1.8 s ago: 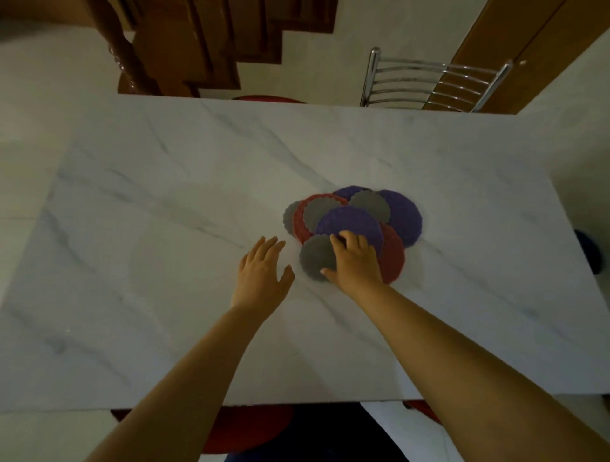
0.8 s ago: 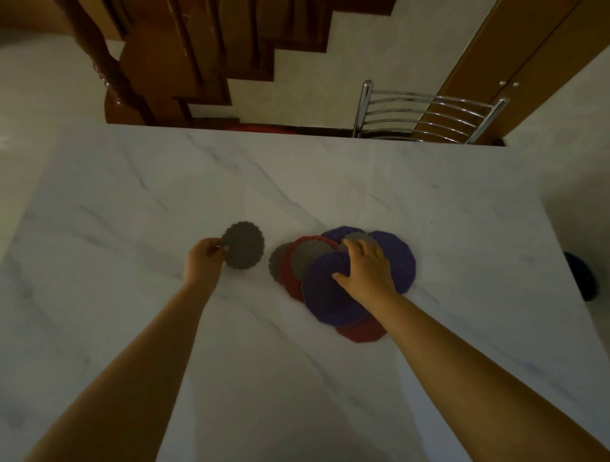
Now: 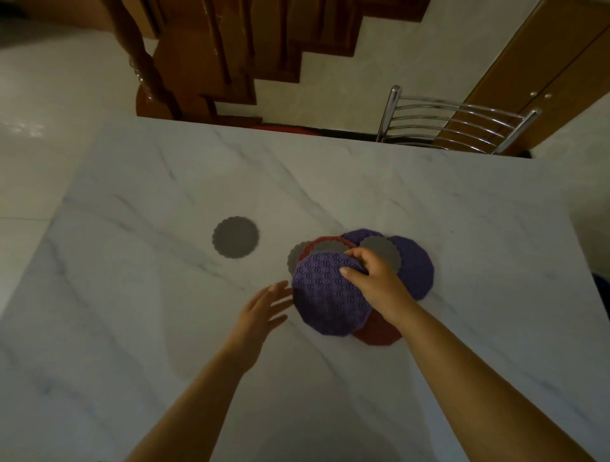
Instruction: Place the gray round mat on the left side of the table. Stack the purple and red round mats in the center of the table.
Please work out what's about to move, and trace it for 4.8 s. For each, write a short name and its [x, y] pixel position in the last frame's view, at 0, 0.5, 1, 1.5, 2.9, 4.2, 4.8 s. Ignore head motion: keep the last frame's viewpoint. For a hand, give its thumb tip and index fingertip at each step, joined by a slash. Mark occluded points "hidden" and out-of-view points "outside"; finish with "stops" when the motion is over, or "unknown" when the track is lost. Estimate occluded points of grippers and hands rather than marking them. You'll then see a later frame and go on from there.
small gray scalloped mat: [382, 251] [382, 251] [382, 251] [382, 251] [382, 251] [370, 218] [329, 201]
purple round textured mat: [332, 293] [314, 323] [294, 322] [300, 320] hidden hidden hidden
red round textured mat: [377, 331] [377, 331] [375, 308] [384, 309] [321, 326] [299, 287] [287, 279]
left hand: [277, 289]/[289, 284] [271, 333]/[280, 323] [253, 335]/[262, 325] [262, 332]/[272, 322] [281, 333]/[288, 316] [265, 306]/[269, 287] [253, 299]/[258, 281]
right hand: [339, 266]/[340, 257] [328, 292]/[328, 282] [373, 324]/[415, 291] [415, 296]/[413, 294] [363, 305]/[361, 296] [371, 203]/[372, 202] [342, 205]/[340, 189]

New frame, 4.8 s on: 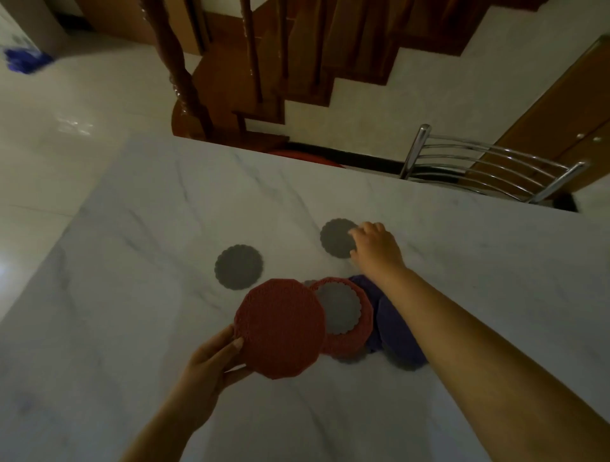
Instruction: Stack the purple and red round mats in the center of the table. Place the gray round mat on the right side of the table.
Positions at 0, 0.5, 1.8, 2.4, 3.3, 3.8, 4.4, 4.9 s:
small gray scalloped mat: [339, 307] [333, 304] [406, 242] stops
red round textured mat: [280, 328] [283, 338] [288, 314] [267, 348] [246, 371] hidden hidden hidden
red round textured mat: [350, 336] [350, 336] [350, 336] [335, 336] outside outside [315, 439] [340, 372]
purple round textured mat: [398, 331] [398, 331] [398, 331] [398, 331] [398, 331] [398, 331] [398, 331] [409, 323]
left hand: [242, 344]/[250, 324] [244, 356]/[253, 335] [249, 330]/[258, 309] [226, 369]/[236, 348] [246, 413]/[261, 389] [259, 421]/[279, 403] [267, 407]/[279, 379] [284, 369]/[296, 344]
right hand: [353, 246]/[353, 228] [332, 313]/[347, 277] [378, 279]/[381, 269] [342, 326]/[367, 290] [353, 385]/[356, 368] [365, 387]/[369, 377] [408, 350]/[422, 333] [408, 337]/[440, 291]

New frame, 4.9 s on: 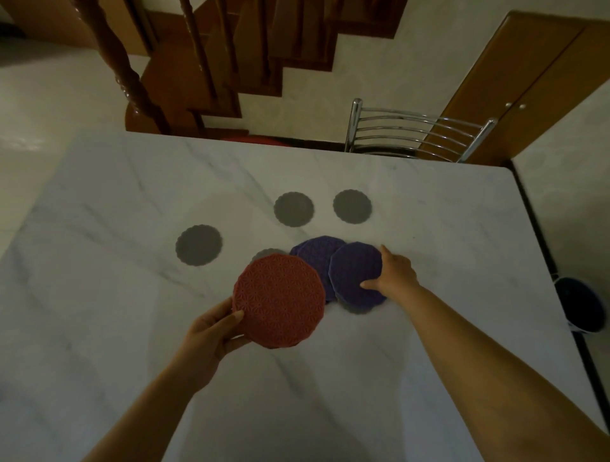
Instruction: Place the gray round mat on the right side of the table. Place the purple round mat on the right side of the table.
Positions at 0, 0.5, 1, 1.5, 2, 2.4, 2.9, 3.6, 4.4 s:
small gray scalloped mat: hidden hidden hidden [350, 302] [350, 302] [353, 290] [360, 285] [375, 240] [379, 243]
red round textured mat: [279, 300] [273, 301] [242, 321] [221, 315] hidden hidden hidden hidden hidden
purple round textured mat: [358, 274] [353, 284] [299, 293] [269, 333] [268, 329] [264, 306] [266, 293] [254, 290] [247, 297]
purple round textured mat: [317, 259] [317, 259] [317, 259] [317, 259] [317, 259] [317, 259] [317, 259] [317, 259] [328, 271]
left hand: [240, 317]/[251, 297] [237, 318]/[245, 299] [217, 334]/[228, 311] [222, 350]/[237, 325] [233, 344]/[240, 323] [226, 325]/[234, 306] [230, 312]/[237, 298] [221, 311]/[227, 297] [212, 318]/[219, 303]
right hand: [358, 286]/[384, 244] [374, 265]/[377, 257] [335, 282]/[333, 271] [301, 318]/[305, 298] [298, 316]/[307, 292] [352, 299]/[372, 265] [374, 274]/[374, 266] [373, 249]/[383, 232] [337, 263]/[352, 242]

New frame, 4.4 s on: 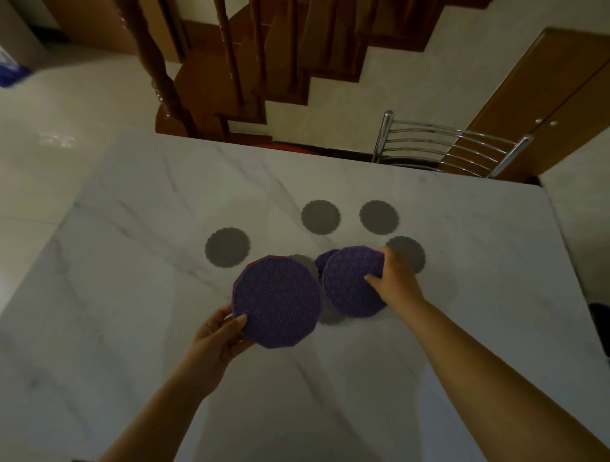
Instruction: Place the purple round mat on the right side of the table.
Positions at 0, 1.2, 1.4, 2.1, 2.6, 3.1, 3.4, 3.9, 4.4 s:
small gray scalloped mat: [331, 313] hidden hidden [330, 301] [323, 307] [298, 348] stops
purple round textured mat: [356, 281] [302, 352] [305, 356] [269, 322] [262, 315] [253, 319] [260, 314] [267, 304] [269, 308]
purple round textured mat: [323, 260] [323, 260] [323, 260] [323, 260] [323, 260] [323, 260] [333, 282] [334, 279] [361, 271]
left hand: [243, 321]/[249, 306] [259, 349]/[274, 332] [266, 355]/[278, 337] [232, 339]/[242, 323] [225, 337]/[233, 320] [217, 339]/[226, 324] [223, 335]/[233, 318] [231, 326]/[242, 309] [233, 328]/[244, 311]
right hand: [363, 273]/[379, 254] [343, 318]/[345, 299] [343, 322]/[350, 300] [329, 308]/[347, 274] [325, 307]/[333, 275] [308, 330]/[309, 322] [335, 290]/[361, 255] [338, 293]/[370, 247] [391, 261]/[390, 250]

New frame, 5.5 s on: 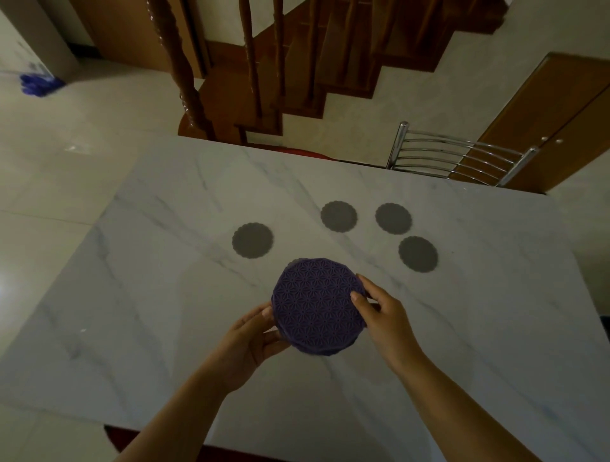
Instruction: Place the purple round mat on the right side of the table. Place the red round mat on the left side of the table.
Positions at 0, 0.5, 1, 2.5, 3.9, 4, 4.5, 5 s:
purple round textured mat: hidden hidden hidden [536, 398] [530, 346] [536, 352] [500, 405] [505, 414]
purple round textured mat: [319, 305] [324, 312] [389, 352] outside [542, 292] stops
left hand: [272, 313]/[289, 300] [282, 322]/[291, 311] [334, 348]/[346, 335] [549, 435]/[542, 411] [543, 386]/[543, 366] [552, 392]/[542, 369] [489, 449]/[474, 405] outside/[419, 427]
right hand: [352, 291]/[349, 270] [356, 298]/[356, 278] [426, 339]/[428, 316] outside [604, 313]/[587, 297] outside/[584, 311] [580, 412]/[569, 389] [577, 425]/[576, 421]

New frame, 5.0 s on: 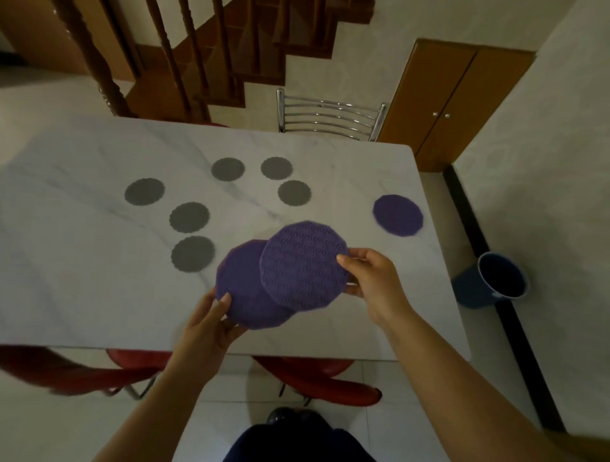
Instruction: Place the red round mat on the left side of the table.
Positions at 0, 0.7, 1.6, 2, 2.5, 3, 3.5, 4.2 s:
purple round textured mat: [246, 286] [229, 299] [211, 312] [128, 303] [33, 278] [99, 274] [109, 287] [108, 288]
purple round textured mat: [304, 266] [328, 298] stops
left hand: [228, 296]/[236, 281] [194, 317]/[200, 300] [171, 337]/[178, 318] [73, 326]/[91, 306] outside outside outside outside
right hand: [338, 255]/[340, 254] [351, 296]/[354, 302] [245, 287]/[241, 276] [145, 284]/[159, 265] [64, 263]/[72, 259] [121, 268]/[119, 265] [127, 284]/[140, 276] outside

